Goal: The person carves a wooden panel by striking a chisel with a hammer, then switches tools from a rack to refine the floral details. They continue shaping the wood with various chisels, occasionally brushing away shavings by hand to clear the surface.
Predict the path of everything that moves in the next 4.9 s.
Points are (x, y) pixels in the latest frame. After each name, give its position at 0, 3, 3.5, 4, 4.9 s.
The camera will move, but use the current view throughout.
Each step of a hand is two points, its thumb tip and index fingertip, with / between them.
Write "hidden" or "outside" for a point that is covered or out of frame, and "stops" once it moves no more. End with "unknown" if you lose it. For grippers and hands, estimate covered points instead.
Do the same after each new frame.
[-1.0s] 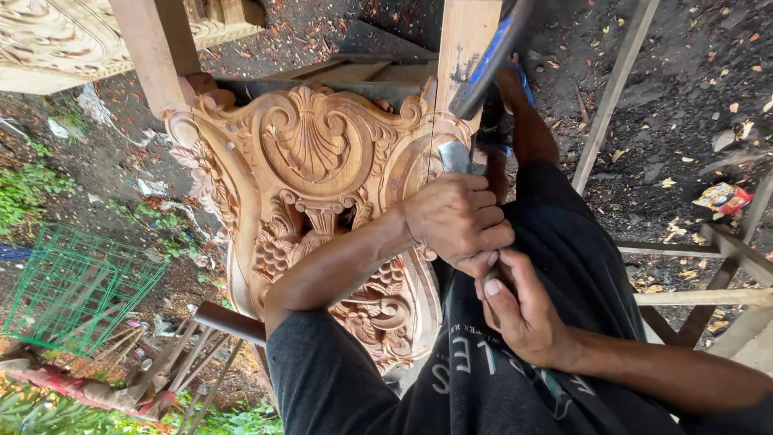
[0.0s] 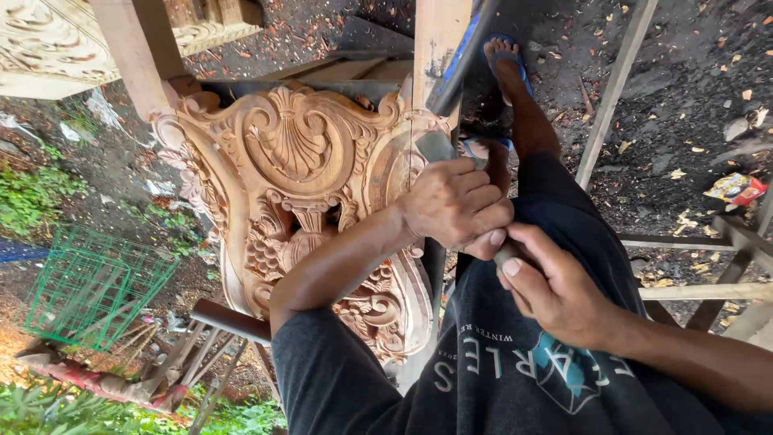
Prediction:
wide chisel with dark wooden handle: (483, 217) (318, 112) (330, 122) (208, 167) (235, 163)
left hand: (502, 226)/(490, 212) (327, 135)/(303, 83) (341, 148)/(332, 92) (199, 196)/(221, 152) (266, 194)/(248, 162)
right hand: (509, 262)/(492, 241) (261, 47)/(268, 67) (320, 71)/(330, 41) unknown

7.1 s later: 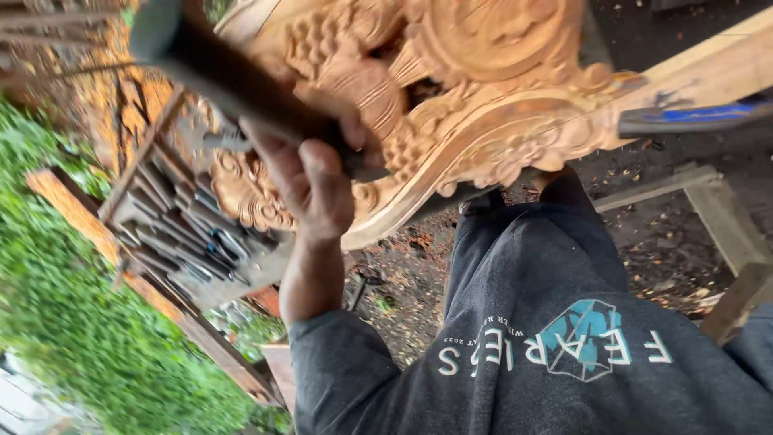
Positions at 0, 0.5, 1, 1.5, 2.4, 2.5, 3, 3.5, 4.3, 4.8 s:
wide chisel with dark wooden handle: (266, 103) (128, 229) (157, 250) (142, 266) (391, 257) (408, 265) (425, 253) (432, 249) (438, 237) (445, 241)
claw hammer with dark handle: (227, 137) (227, 137) (166, 56) (101, 65) (147, 49) stops
left hand: (315, 150)/(274, 84) (152, 229)/(131, 224) (165, 256)/(152, 239) (148, 263)/(143, 251) (392, 290)/(415, 281) (408, 286)/(441, 275) (413, 286)/(452, 279) (428, 279)/(441, 265) (442, 267)/(444, 249) (446, 264)/(446, 244)

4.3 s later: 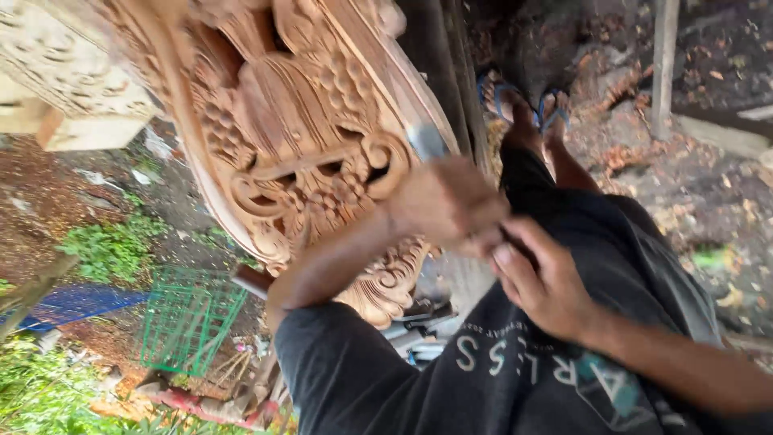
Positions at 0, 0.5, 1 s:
wide chisel with dark wooden handle: (471, 205) (476, 201) (457, 168)
left hand: (501, 225)/(485, 208) (501, 219)/(482, 202) (481, 194)/(461, 177)
right hand: (500, 253)/(491, 238) (509, 247)/(498, 235) (484, 216)/(475, 208)

